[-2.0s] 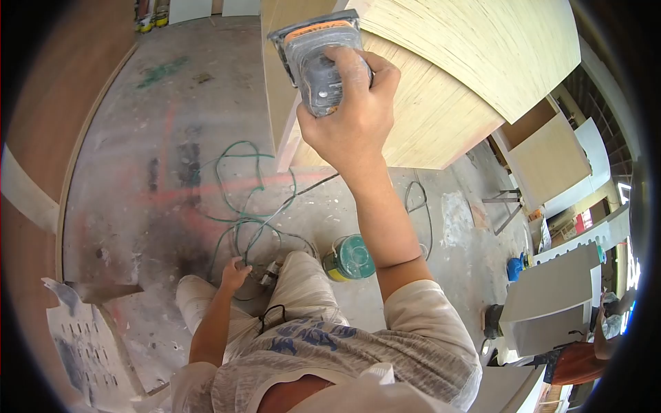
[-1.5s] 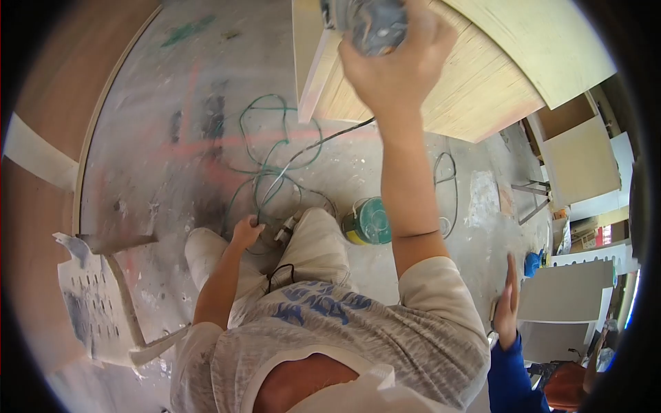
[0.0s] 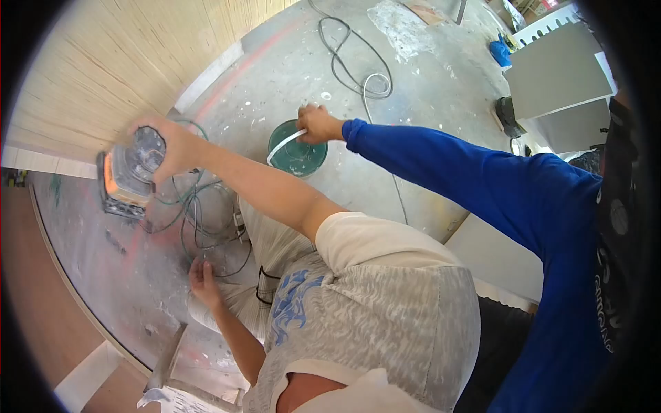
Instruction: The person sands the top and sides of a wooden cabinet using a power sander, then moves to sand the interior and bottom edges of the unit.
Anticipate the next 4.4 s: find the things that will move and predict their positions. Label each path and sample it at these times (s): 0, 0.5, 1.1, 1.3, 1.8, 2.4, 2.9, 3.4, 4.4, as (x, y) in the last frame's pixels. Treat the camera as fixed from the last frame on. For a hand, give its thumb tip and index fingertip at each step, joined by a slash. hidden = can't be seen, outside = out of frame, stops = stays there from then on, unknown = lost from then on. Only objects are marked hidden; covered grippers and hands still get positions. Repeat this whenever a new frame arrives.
gray and orange corded power sander: (132, 173) (62, 133) (124, 176) (151, 175) (130, 155) (100, 144) (90, 139) (119, 122) (36, 142)
left hand: (205, 262)/(197, 257) (200, 301)/(184, 308) (200, 298)/(185, 302) (206, 240)/(176, 230) (185, 170)/(162, 157) (156, 149)/(135, 137) (145, 144)/(124, 139) (165, 151)/(148, 142) (48, 197)/(34, 183)
right hand: (151, 181)/(133, 129) (77, 123)/(63, 68) (140, 182)/(128, 135) (156, 186)/(167, 144) (135, 199)/(129, 148) (107, 190)/(88, 145) (94, 184)/(78, 138) (121, 174)/(125, 115) (45, 197)/(34, 113)

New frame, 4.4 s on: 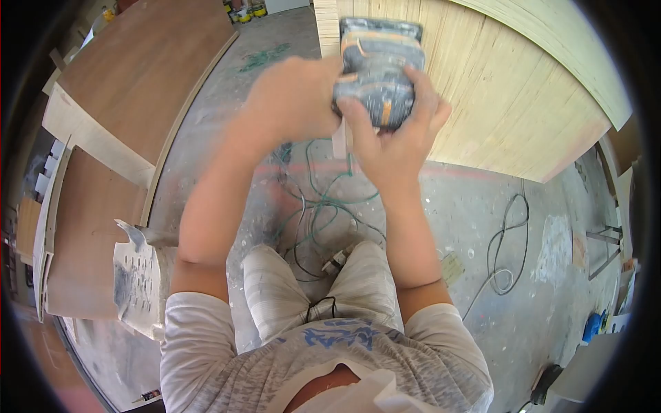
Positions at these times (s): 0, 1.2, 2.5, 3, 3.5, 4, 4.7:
gray and orange corded power sander: (378, 70) (367, 156) (368, 173) (364, 178) (372, 196) (372, 180) (384, 170)
left hand: (329, 99)/(331, 75) (335, 184)/(333, 170) (346, 193)/(348, 181) (345, 195)/(347, 180) (363, 227)/(361, 215) (351, 207)/(350, 193) (356, 193)/(358, 186)
right hand: (342, 103)/(411, 66) (338, 187)/(378, 166) (347, 199)/(384, 175) (352, 192)/(381, 172) (371, 209)/(387, 203) (354, 201)/(385, 188) (370, 191)/(403, 184)

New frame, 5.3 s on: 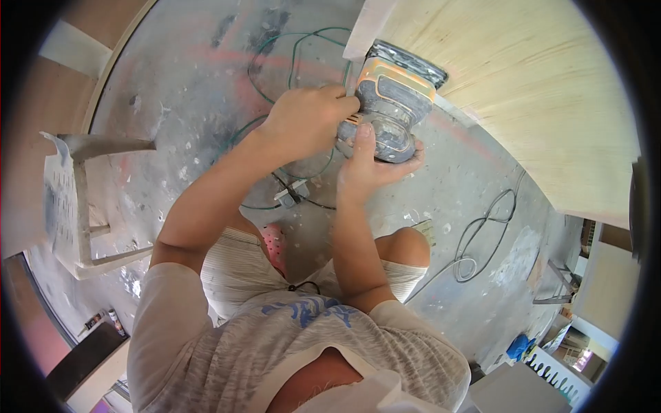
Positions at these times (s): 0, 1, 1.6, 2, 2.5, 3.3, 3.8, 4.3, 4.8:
gray and orange corded power sander: (393, 103) (396, 98) (379, 105) (377, 126) (351, 95) (337, 96) (340, 94) (341, 100) (364, 97)
left hand: (331, 124)/(346, 107) (328, 116)/(348, 99) (323, 123)/(333, 109) (330, 157)/(336, 142) (299, 117)/(305, 97) (286, 118)/(294, 96) (294, 116)/(301, 96) (290, 123)/(299, 108) (313, 127)/(323, 105)
right hand: (364, 121)/(414, 130) (360, 114)/(417, 128) (336, 123)/(393, 131) (357, 151)/(395, 143) (314, 129)/(367, 119) (296, 133)/(349, 120) (296, 133)/(354, 118) (300, 129)/(356, 123) (328, 133)/(390, 120)

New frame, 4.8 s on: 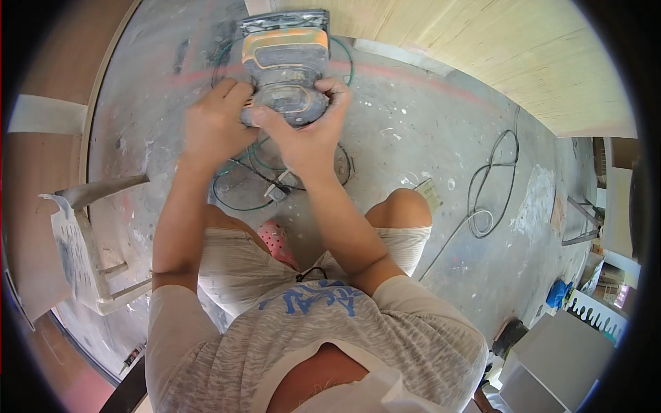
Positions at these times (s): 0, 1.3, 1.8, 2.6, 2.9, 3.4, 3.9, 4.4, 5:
gray and orange corded power sander: (286, 68) (432, 75) (346, 73) (449, 89) (436, 88) (432, 77) (449, 99) (449, 97) (460, 92)
left hand: (254, 113)/(252, 89) (356, 225)/(379, 196) outside (298, 358)/(347, 368) (367, 129)/(387, 95) (402, 117)/(404, 102) (426, 136)/(426, 124) (426, 142)/(427, 128) (413, 138)/(427, 115)
right hand: (256, 112)/(319, 80) (422, 96)/(467, 104) (320, 85)/(387, 74) (441, 90)/(491, 111) (428, 93)/(477, 113) (407, 101)/(477, 108) (405, 113)/(459, 115) (406, 110)/(463, 118) (437, 107)/(475, 116)

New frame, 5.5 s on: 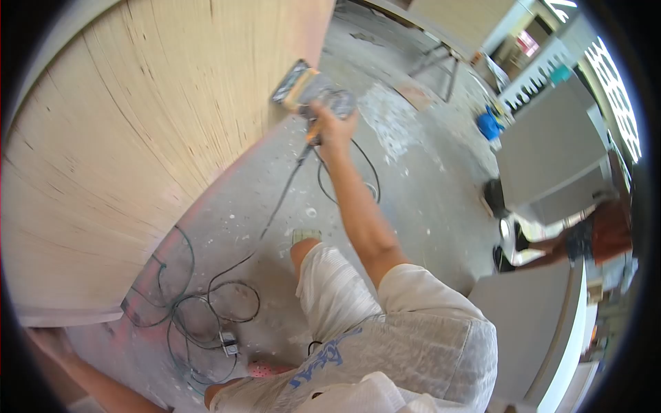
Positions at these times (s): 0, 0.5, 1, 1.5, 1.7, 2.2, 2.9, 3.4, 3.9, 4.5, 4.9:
gray and orange corded power sander: (313, 95) (360, 0) outside (296, 75) (321, 29) (307, 87) (324, 56) (332, 71) (326, 65) (321, 93) (289, 122)
right hand: (315, 100)/(342, 98) (354, 8)/outside (358, 3)/outside (296, 102)/(329, 63) (319, 48)/(359, 21) (307, 101)/(341, 74) (319, 73)/(362, 49) (339, 72)/(360, 74) (329, 76)/(364, 69) (331, 94)/(349, 93) (285, 138)/(322, 115)

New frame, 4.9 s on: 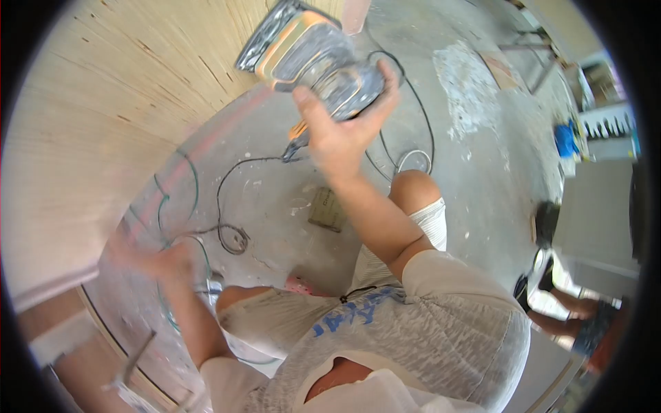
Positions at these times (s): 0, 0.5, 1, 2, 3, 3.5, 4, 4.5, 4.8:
gray and orange corded power sander: (315, 62) (369, 53) (387, 37) (382, 29) (341, 49) (348, 33) (376, 1) (383, 39) (411, 19)
left hand: (159, 222)/(116, 221) (363, 94)/(367, 46) (385, 79)/(391, 28) (371, 67)/(400, 42) (332, 105)/(356, 74) (348, 82)/(364, 63) (384, 61)/(395, 43) (378, 80)/(366, 29) (407, 80)/(378, 42)
right hand: (301, 89)/(379, 61) (373, 70)/(394, 64) (393, 56)/(416, 48) (393, 53)/(385, 52) (357, 82)/(338, 86) (378, 73)/(357, 80) (416, 50)/(385, 51) (380, 53)/(404, 44) (397, 39)/(437, 19)

